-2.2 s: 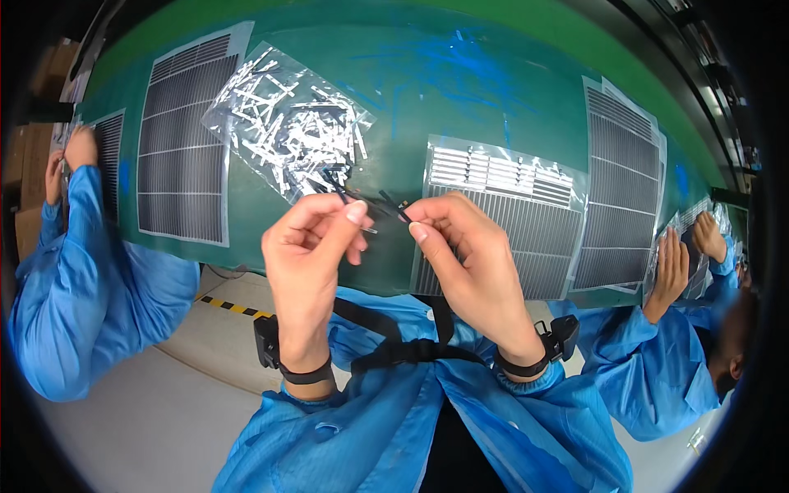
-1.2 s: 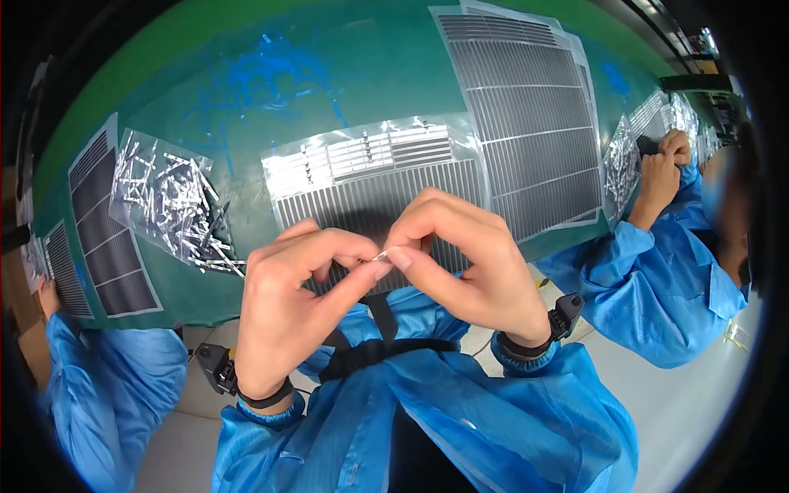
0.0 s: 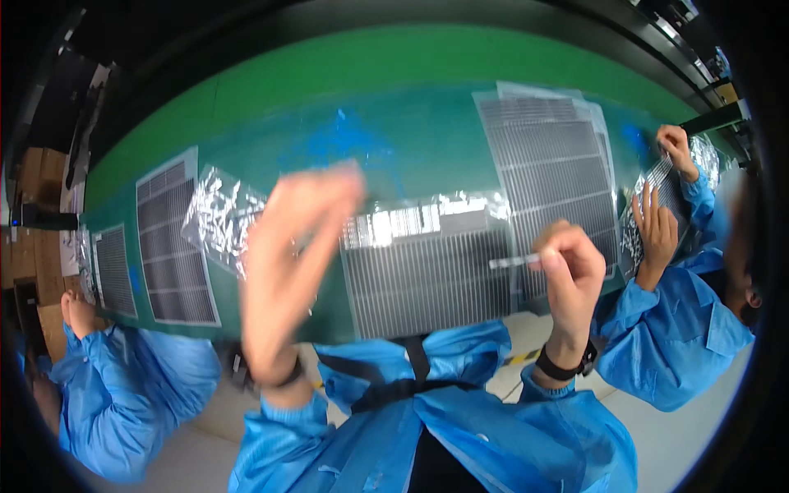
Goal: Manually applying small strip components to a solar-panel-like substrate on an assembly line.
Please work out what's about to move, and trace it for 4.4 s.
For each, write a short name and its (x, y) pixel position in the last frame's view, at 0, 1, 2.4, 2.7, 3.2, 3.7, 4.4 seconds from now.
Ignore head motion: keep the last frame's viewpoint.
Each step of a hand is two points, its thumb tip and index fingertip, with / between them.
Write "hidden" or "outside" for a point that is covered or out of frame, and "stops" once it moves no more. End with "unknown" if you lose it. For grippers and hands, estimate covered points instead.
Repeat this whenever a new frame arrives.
thin white LED strip: (515, 261) (458, 217) (455, 226) stops
thin white LED strip: hidden hidden hidden hidden hidden (303, 288) (321, 288)
left hand: (346, 230)/(351, 183) (434, 290)/(444, 247) (460, 269)/(470, 232) (446, 269)/(467, 231) (251, 329)/(257, 313) (266, 317)/(254, 298) (303, 297)/(307, 290)
right hand: (542, 255)/(540, 254) (488, 219)/(482, 222) (544, 228)/(536, 236) (494, 253)/(499, 254) (315, 302)/(316, 289) (326, 299)/(315, 289) (344, 299)/(337, 280)

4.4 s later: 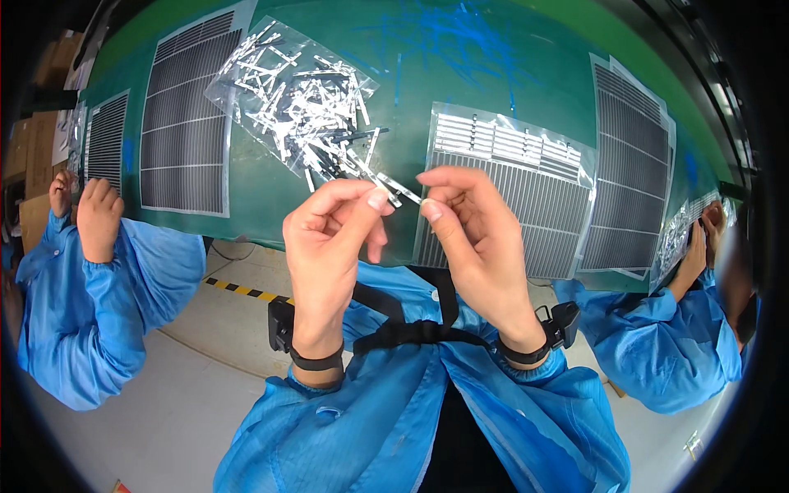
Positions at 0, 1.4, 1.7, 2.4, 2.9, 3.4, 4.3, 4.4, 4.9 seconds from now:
thin white LED strip: (401, 189) (441, 236) (459, 227) (454, 242) (451, 237) (470, 258) (494, 255) (520, 249) (582, 185)
left hand: (375, 196)/(380, 188) (420, 227)/(434, 213) (444, 242)/(445, 224) (458, 250)/(458, 211) (456, 246)/(458, 233) (463, 266)/(463, 249) (467, 259)/(478, 245) (457, 276)/(470, 254) (425, 95)/(431, 52)
right hand: (427, 209)/(426, 182) (463, 238)/(444, 217) (494, 228)/(488, 214) (500, 235)/(500, 227) (499, 237)/(497, 232) (507, 257)/(496, 257) (512, 260)/(523, 246) (555, 251)/(564, 246) (601, 204)/(600, 204)

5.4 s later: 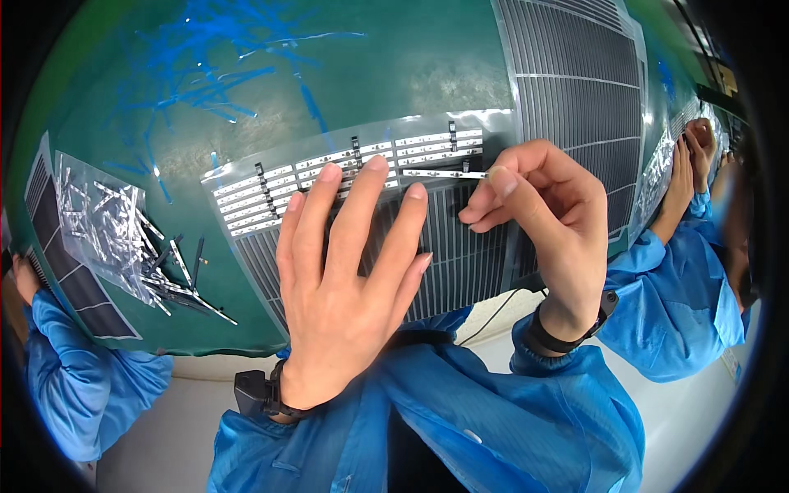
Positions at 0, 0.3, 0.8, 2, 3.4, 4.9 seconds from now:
left hand: (401, 262)/(413, 199) (399, 260)/(406, 200) (402, 258)/(410, 199) (411, 246)/(399, 177) (431, 217)/(473, 166) (244, 352)/(238, 340)
right hand: (500, 175)/(489, 174) (501, 162)/(484, 173) (508, 163)/(492, 170) (490, 168)/(482, 169) (541, 190)/(546, 187) (323, 358)/(317, 350)

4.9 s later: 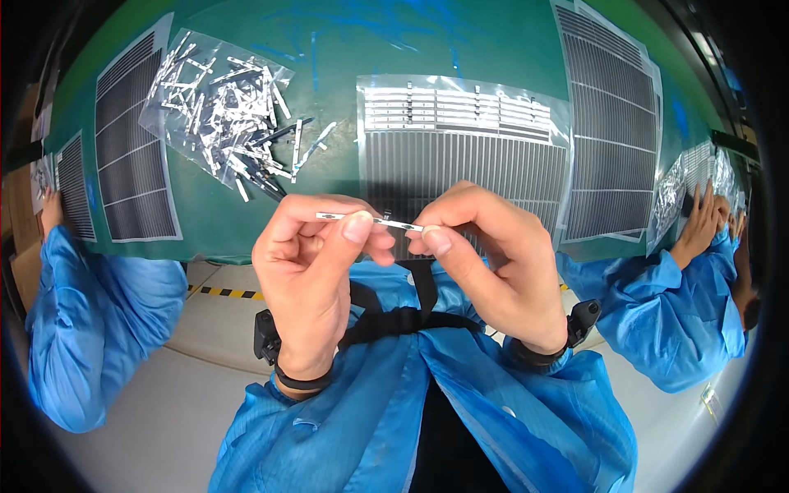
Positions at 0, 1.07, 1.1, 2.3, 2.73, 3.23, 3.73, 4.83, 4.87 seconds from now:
thin white LED strip: (372, 221) (502, 245) (538, 234) (518, 146) (519, 146) (519, 145) (517, 142) (521, 132) (521, 132)
left hand: (353, 220)/(347, 211) (399, 268)/(409, 252) (386, 278)/(397, 258) (470, 211)/(491, 166) (469, 212)/(490, 167) (470, 210)/(493, 164) (472, 204)/(486, 143) (354, 221)/(352, 192) (307, 231)/(305, 210)
right hand: (428, 241)/(424, 233) (532, 239)/(546, 234) (555, 229)/(565, 225) (555, 145)/(544, 152) unknown

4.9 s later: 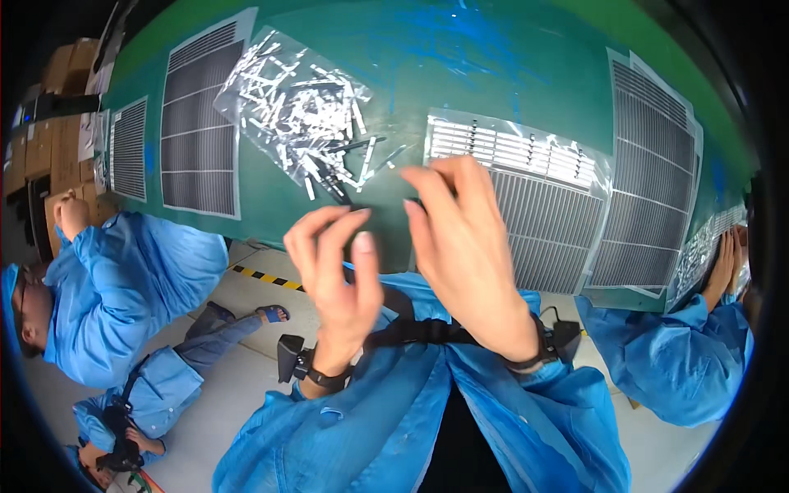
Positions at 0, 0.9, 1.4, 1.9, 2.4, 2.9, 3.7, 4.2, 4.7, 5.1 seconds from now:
thin white LED strip: (386, 161) (372, 162) (428, 229) (457, 228) (482, 227) (489, 256) (626, 243) (584, 180) (563, 171) (559, 168)
left hand: (359, 235)/(360, 215) (335, 214)/(314, 190) (398, 209)/(394, 197) (453, 194)/(447, 183) (439, 219)/(437, 208) (456, 253)/(456, 238) (452, 137)/(467, 108) (496, 233)/(524, 199) (492, 232)/(520, 196) (493, 231)/(519, 195)
right hand: (423, 204)/(419, 181) (400, 169)/(403, 170) (453, 249)/(453, 215) (485, 203)/(486, 201) (495, 233)/(494, 224) (500, 249)/(493, 241) (642, 253)/(637, 249) (600, 203)/(591, 201) (589, 192)/(576, 194) (587, 191)/(575, 189)

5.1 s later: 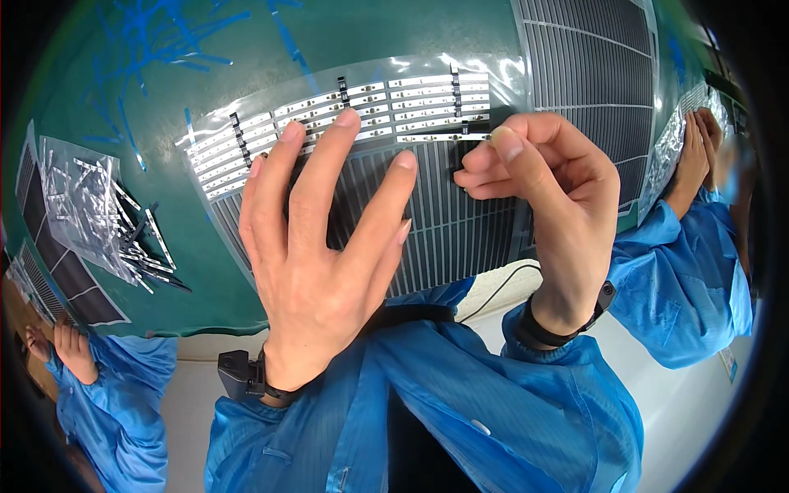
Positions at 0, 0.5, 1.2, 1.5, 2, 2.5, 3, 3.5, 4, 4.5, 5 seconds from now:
thin white LED strip: (444, 137) (444, 132) (483, 127) stops
thin white LED strip: (160, 240) (160, 240) (160, 240) (166, 242) (176, 244) (171, 261) (160, 288) (177, 314) (218, 343) (309, 352) (523, 283)
thin white LED strip: hidden hidden hidden hidden hidden hidden (178, 263) (191, 276) (199, 268) (199, 268) hidden
left hand: (380, 224)/(397, 167) (389, 216)/(400, 147) (445, 201)/(468, 135) (331, 268)/(308, 215) (187, 329)/(168, 308) (147, 324)/(122, 301) (151, 315)/(125, 292) (154, 323)/(153, 307) (191, 326)/(185, 315) (274, 346)/(260, 346) (137, 227)/(119, 200)
right hand: (512, 132)/(490, 129) (494, 129)/(486, 129) (585, 152)/(582, 166) (468, 176)/(472, 175) (199, 211)/(167, 187) (195, 235)/(174, 233) (192, 268)/(177, 260) (211, 308)/(197, 284) (261, 333)/(246, 329) (338, 336)/(321, 310) (570, 247)/(577, 239)

